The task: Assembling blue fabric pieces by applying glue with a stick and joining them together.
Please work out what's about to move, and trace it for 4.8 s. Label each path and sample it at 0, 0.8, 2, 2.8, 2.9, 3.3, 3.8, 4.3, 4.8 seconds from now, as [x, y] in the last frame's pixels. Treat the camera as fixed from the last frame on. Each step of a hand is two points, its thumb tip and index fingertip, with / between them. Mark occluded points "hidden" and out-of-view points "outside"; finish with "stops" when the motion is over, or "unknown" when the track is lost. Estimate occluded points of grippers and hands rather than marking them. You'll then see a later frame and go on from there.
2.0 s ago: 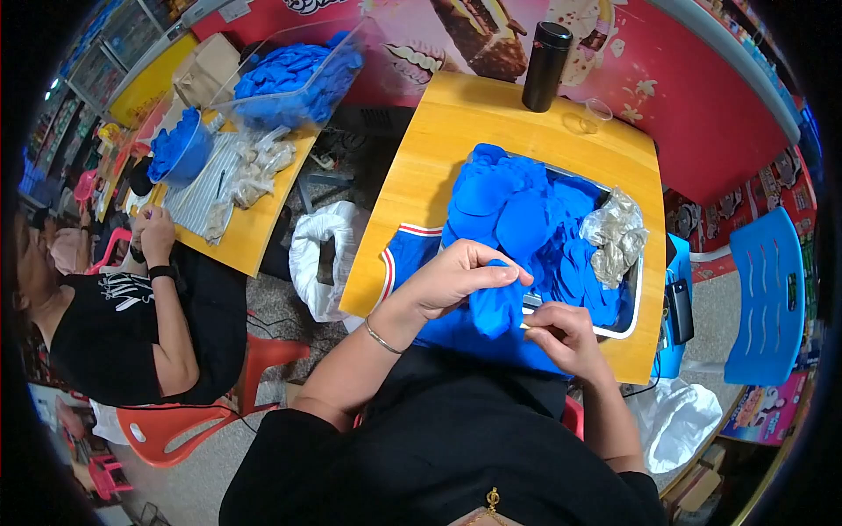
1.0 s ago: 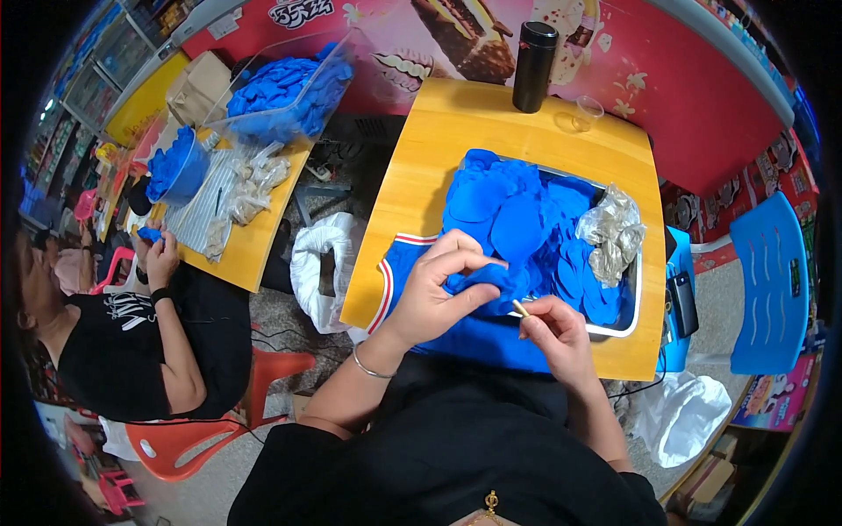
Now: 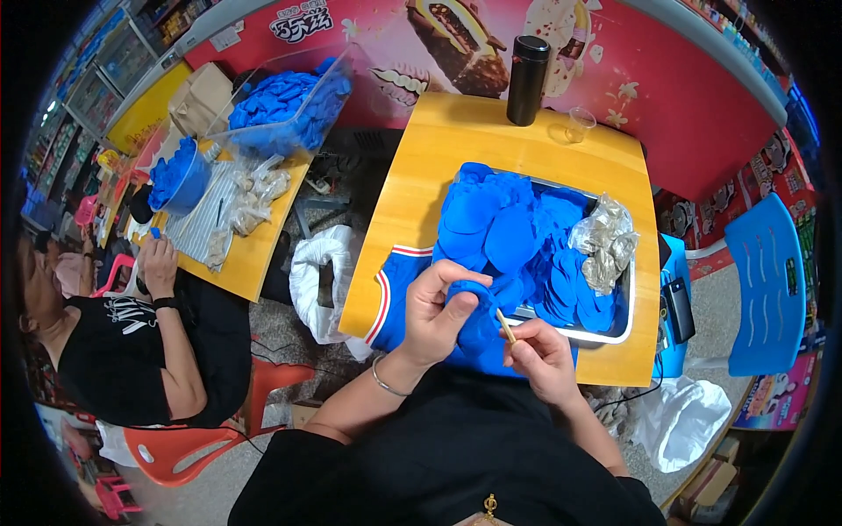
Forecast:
blue fabric piece: [475, 313] [487, 313] [487, 315] [487, 304] [495, 304] [482, 291] [478, 297] [473, 303] [480, 310]
wooden stick: [507, 329] [531, 288] [517, 329] [514, 322] [513, 320] [511, 312] [507, 315] [504, 322] [508, 323]
left hand: [481, 301]/[483, 281] [510, 318]/[497, 302] [503, 307]/[505, 289] [478, 284]/[499, 249] [485, 288]/[509, 259] [477, 285]/[496, 251] [442, 264]/[484, 251] [446, 280]/[487, 261] [483, 304]/[502, 283]
right hand: [518, 339]/[508, 329] [512, 310]/[513, 294] [515, 331]/[510, 310] [515, 326]/[514, 322] [513, 317]/[514, 312] [515, 307]/[517, 299] [510, 317]/[512, 314] [509, 328]/[508, 325] [514, 327]/[512, 323]

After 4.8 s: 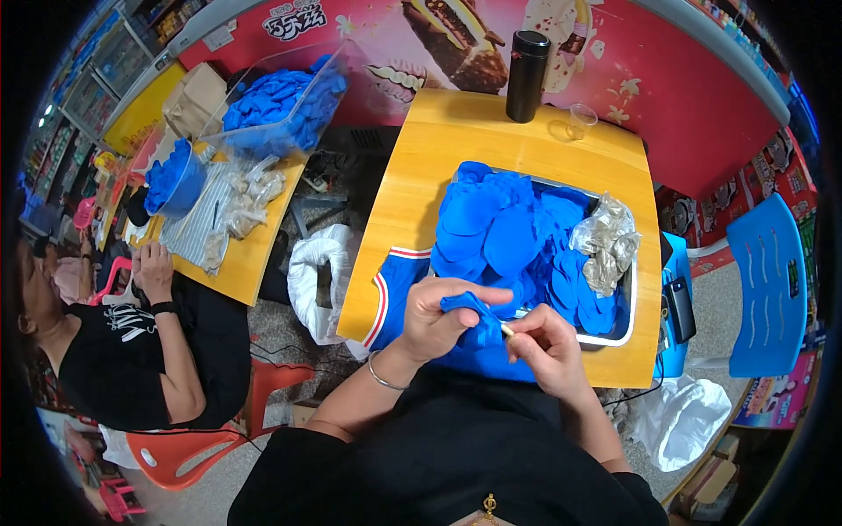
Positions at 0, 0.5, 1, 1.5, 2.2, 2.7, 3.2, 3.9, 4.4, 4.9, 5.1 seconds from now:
blue fabric piece: [479, 321] [488, 314] [490, 315] [492, 319] [482, 319] [470, 320] [479, 319] [484, 323] [490, 329] stops
left hand: [482, 316]/[502, 292] [501, 314]/[519, 294] [508, 322]/[525, 306] [514, 317]/[532, 304] [448, 280]/[493, 276] [438, 302]/[464, 291] [436, 297]/[485, 291] [478, 315]/[483, 294] [479, 305]/[481, 301] [490, 301]/[477, 297] [487, 310]/[477, 306]
right hand: [514, 335]/[512, 330] [513, 328]/[512, 324] [521, 328]/[521, 321] [519, 330]/[521, 328] [513, 338]/[512, 335] [512, 348]/[509, 345] [511, 344]/[505, 344] [517, 340]/[514, 335] [509, 333]/[510, 325] [494, 343]/[499, 337] [509, 322]/[518, 319]

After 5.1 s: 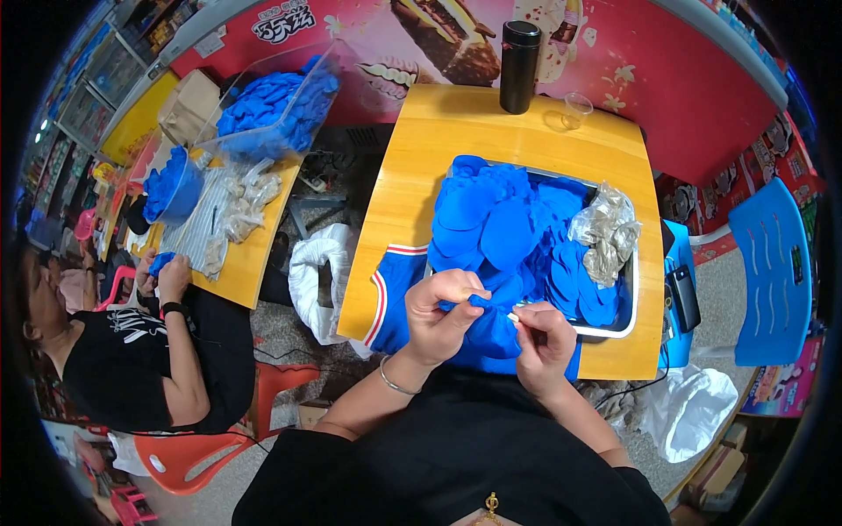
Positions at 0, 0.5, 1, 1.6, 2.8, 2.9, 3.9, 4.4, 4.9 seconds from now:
blue fabric piece: [495, 326] [490, 324] [497, 323] [502, 324] [491, 318] [492, 317] [484, 297] [480, 319] [490, 332]
left hand: [484, 305]/[474, 301] [491, 304]/[481, 297] [496, 303]/[487, 293] [504, 308]/[495, 297] [509, 308]/[504, 306] [510, 309]/[505, 307] [464, 288]/[488, 263] [465, 312]/[476, 294] [481, 321]/[486, 305]
right hand: [508, 317]/[517, 313] [509, 325]/[502, 312] [514, 325]/[511, 314] [523, 331]/[516, 320] [513, 331]/[506, 322] [511, 331]/[503, 325] [539, 319]/[535, 308] [527, 331]/[522, 321] [518, 336]/[514, 327]

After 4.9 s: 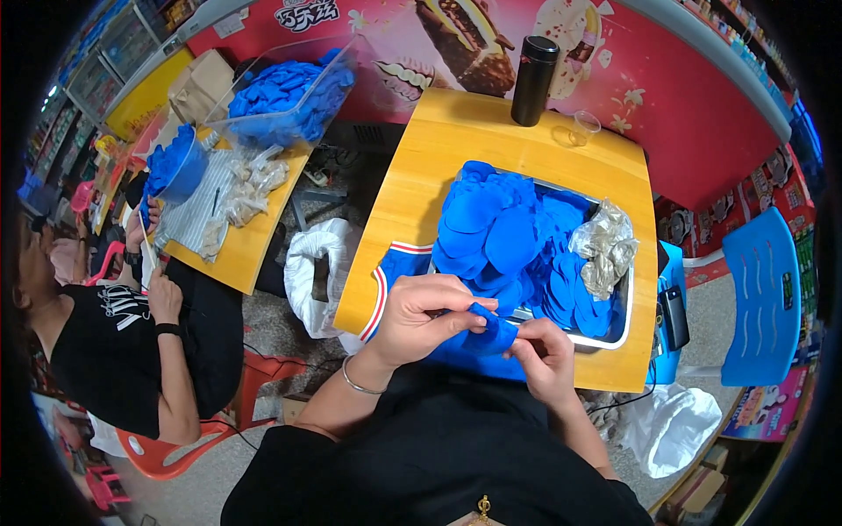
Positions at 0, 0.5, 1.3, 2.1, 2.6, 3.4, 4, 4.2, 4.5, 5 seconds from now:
blue fabric piece: [492, 331] [494, 323] [491, 326] [498, 334] [502, 323] [502, 282] [506, 288] [508, 292] [488, 272] [487, 275]
wooden stick: hidden hidden hidden [546, 352] [564, 348] [549, 261] [580, 282] stops
clear plastic bag of beige filler: [604, 231] [604, 231] [604, 231] [604, 231] [604, 231] [604, 231] [603, 235] [605, 234] [603, 239] [530, 290]
left hand: [486, 319]/[493, 304] [487, 320]/[497, 296] [499, 311]/[501, 296] [468, 306]/[471, 292] [405, 282]/[418, 252] [483, 278]/[510, 262] [508, 291]/[510, 269] [506, 290]/[508, 268] [494, 266]/[498, 252] [515, 282]/[513, 264]
right hand: [518, 337]/[514, 328] [510, 336]/[511, 325] [509, 341]/[509, 333] [539, 352]/[534, 317] [538, 337]/[542, 328] [534, 283]/[533, 271] [603, 238]/[603, 220] [611, 230]/[610, 216] [613, 224]/[608, 218] [539, 268]/[527, 250]

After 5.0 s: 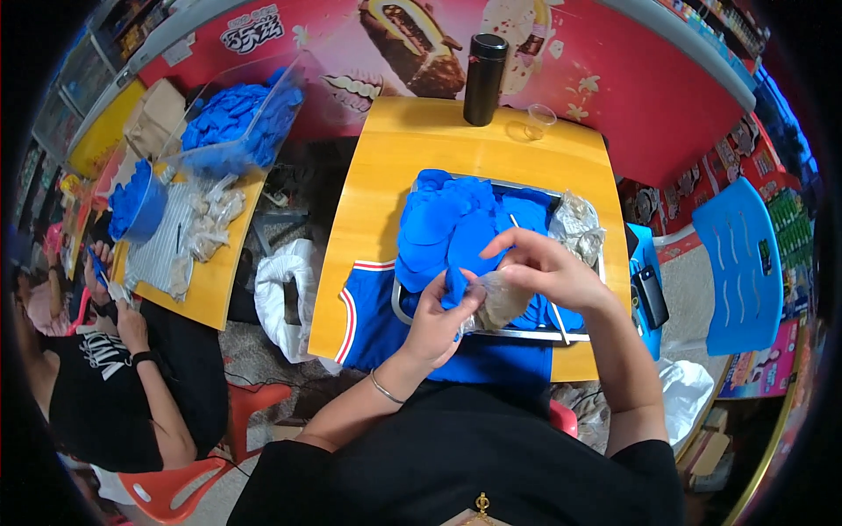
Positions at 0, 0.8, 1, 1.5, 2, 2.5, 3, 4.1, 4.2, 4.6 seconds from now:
blue fabric piece: [454, 288] [422, 284] [425, 292] [453, 311] [477, 332] [468, 317] [459, 309] [450, 305] [457, 303] [457, 310]
clear plastic bag of beige filler: [499, 299] [476, 293] [503, 282] [543, 273] [532, 312] [516, 316] [510, 316] [501, 316] [508, 315] [508, 321]
left hand: [483, 292]/[479, 274] [439, 273]/[444, 270] [438, 273]/[448, 275] [451, 275]/[462, 293] [484, 289]/[493, 307] [506, 307]/[510, 289] [508, 309]/[486, 309] [503, 308]/[479, 309] [504, 308]/[480, 309] [503, 316]/[489, 310]
right hand: [505, 277]/[492, 259] [490, 306]/[486, 273] [501, 272]/[504, 260] [526, 265]/[532, 262] [542, 262]/[549, 263] [535, 282]/[534, 277] [532, 368]/[552, 260] [735, 406]/[698, 427] [717, 381]/[647, 405] [721, 484]/outside

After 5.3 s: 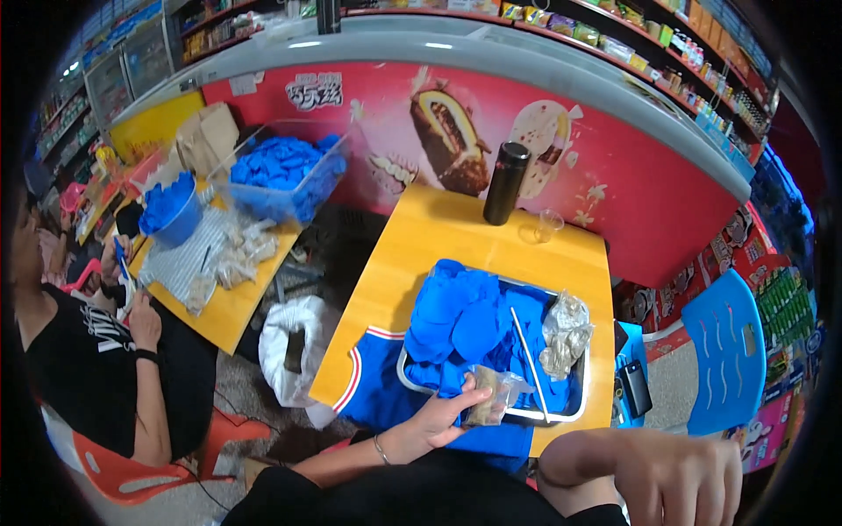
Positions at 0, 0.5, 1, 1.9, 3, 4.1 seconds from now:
blue fabric piece: [451, 381] [445, 383] [433, 378] [425, 380] [446, 391] [466, 386]
clear plastic bag of beige filler: [492, 396] [488, 397] [481, 389] [463, 389] [497, 420] [467, 430]
left hand: [487, 390]/[492, 376] [485, 391]/[487, 378] [474, 384]/[481, 367] [460, 392]/[446, 387] [420, 355]/[464, 372] [464, 387]/[457, 379]

